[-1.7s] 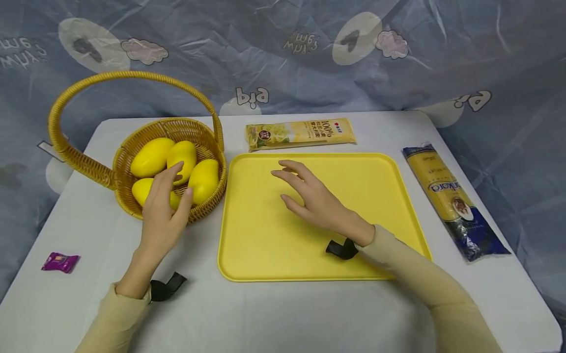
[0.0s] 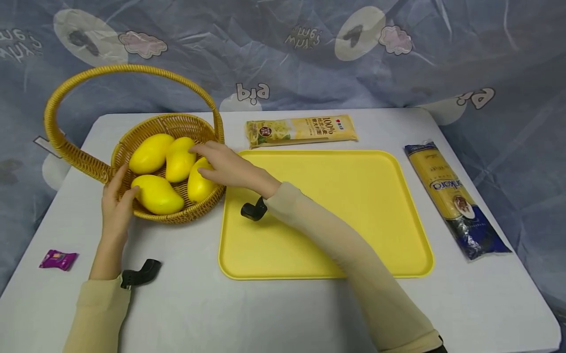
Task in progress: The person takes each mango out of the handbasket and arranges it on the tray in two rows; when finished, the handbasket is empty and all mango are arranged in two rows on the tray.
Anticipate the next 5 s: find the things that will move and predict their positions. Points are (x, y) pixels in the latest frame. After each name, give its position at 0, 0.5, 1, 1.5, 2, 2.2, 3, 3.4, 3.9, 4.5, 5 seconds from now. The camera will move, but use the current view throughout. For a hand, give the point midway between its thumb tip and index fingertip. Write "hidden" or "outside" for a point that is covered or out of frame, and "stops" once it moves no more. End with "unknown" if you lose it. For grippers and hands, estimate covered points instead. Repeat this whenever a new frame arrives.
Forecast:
yellow mango: (202, 180) (200, 182) (197, 182) (191, 187) (184, 177) (182, 177) (198, 169) (221, 170) (249, 172) (273, 174) (287, 171)
right hand: (199, 161) (193, 168) (186, 177) (182, 184) (175, 174) (172, 173) (192, 166) (216, 166) (247, 167) (272, 166) (286, 163)

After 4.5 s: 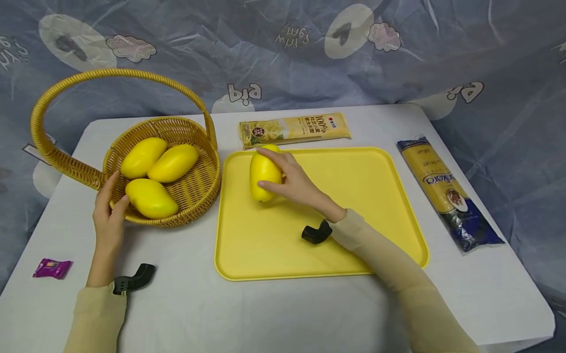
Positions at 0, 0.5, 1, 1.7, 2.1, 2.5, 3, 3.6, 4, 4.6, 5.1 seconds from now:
yellow mango: (265, 174) (279, 170) (285, 168) stops
right hand: (265, 166) (278, 163) (285, 159) (291, 155) (294, 154) (294, 154) (295, 156) (295, 156) (297, 155) (301, 141) (265, 141)

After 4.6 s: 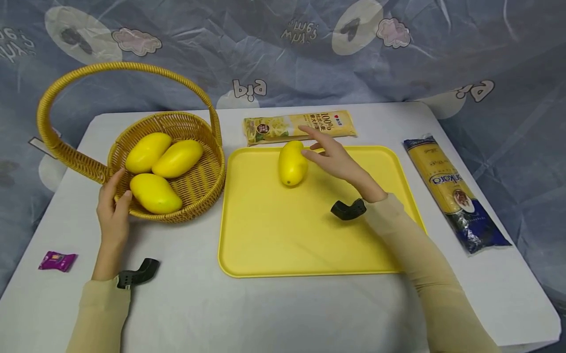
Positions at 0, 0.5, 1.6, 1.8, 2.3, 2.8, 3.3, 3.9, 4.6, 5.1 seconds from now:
yellow mango: (156, 194) (156, 194) (156, 194) (156, 194) (156, 194) (155, 194) (155, 195) (157, 185) (173, 166) (195, 166)
right hand: (306, 139) (270, 138) (179, 153) (173, 158) (164, 176) (152, 185) (148, 194) (153, 180) (172, 159) (197, 160)

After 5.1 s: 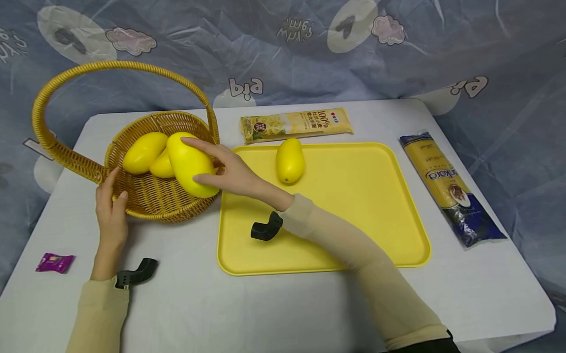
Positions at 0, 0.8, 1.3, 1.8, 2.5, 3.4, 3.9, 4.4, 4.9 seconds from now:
yellow mango: (193, 165) (244, 161) (275, 158) (311, 155) (332, 154) (332, 157) stops
right hand: (194, 159) (249, 155) (282, 152) (319, 148) (341, 144) (339, 146) (341, 146) (344, 146) (345, 146)

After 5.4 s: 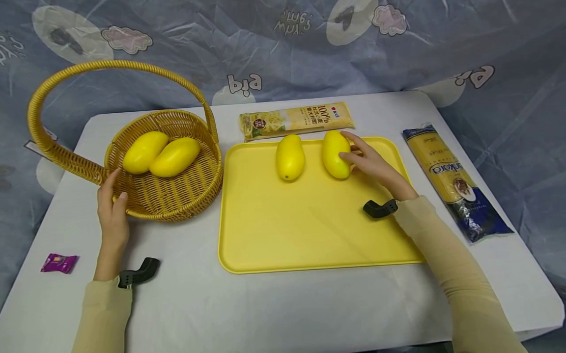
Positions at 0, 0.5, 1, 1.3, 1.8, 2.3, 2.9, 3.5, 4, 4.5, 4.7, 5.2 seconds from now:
right hand: (348, 141) (351, 142) (358, 140) (359, 135) (333, 125) (281, 129) (215, 139) (184, 136) (176, 145) (164, 159) (164, 165) (162, 163)

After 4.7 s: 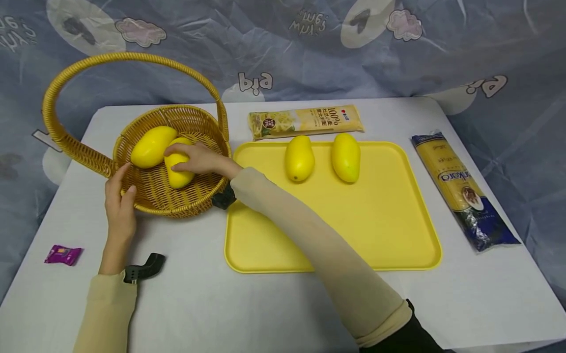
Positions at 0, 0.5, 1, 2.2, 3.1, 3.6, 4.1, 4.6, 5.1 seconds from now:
yellow mango: (180, 163) (178, 160) (187, 161) (268, 201) (295, 214) (299, 215) (303, 215) stops
right hand: (174, 161) (173, 160) (186, 163) (273, 205) (299, 217) (302, 216) (310, 211) (318, 202) (270, 178)

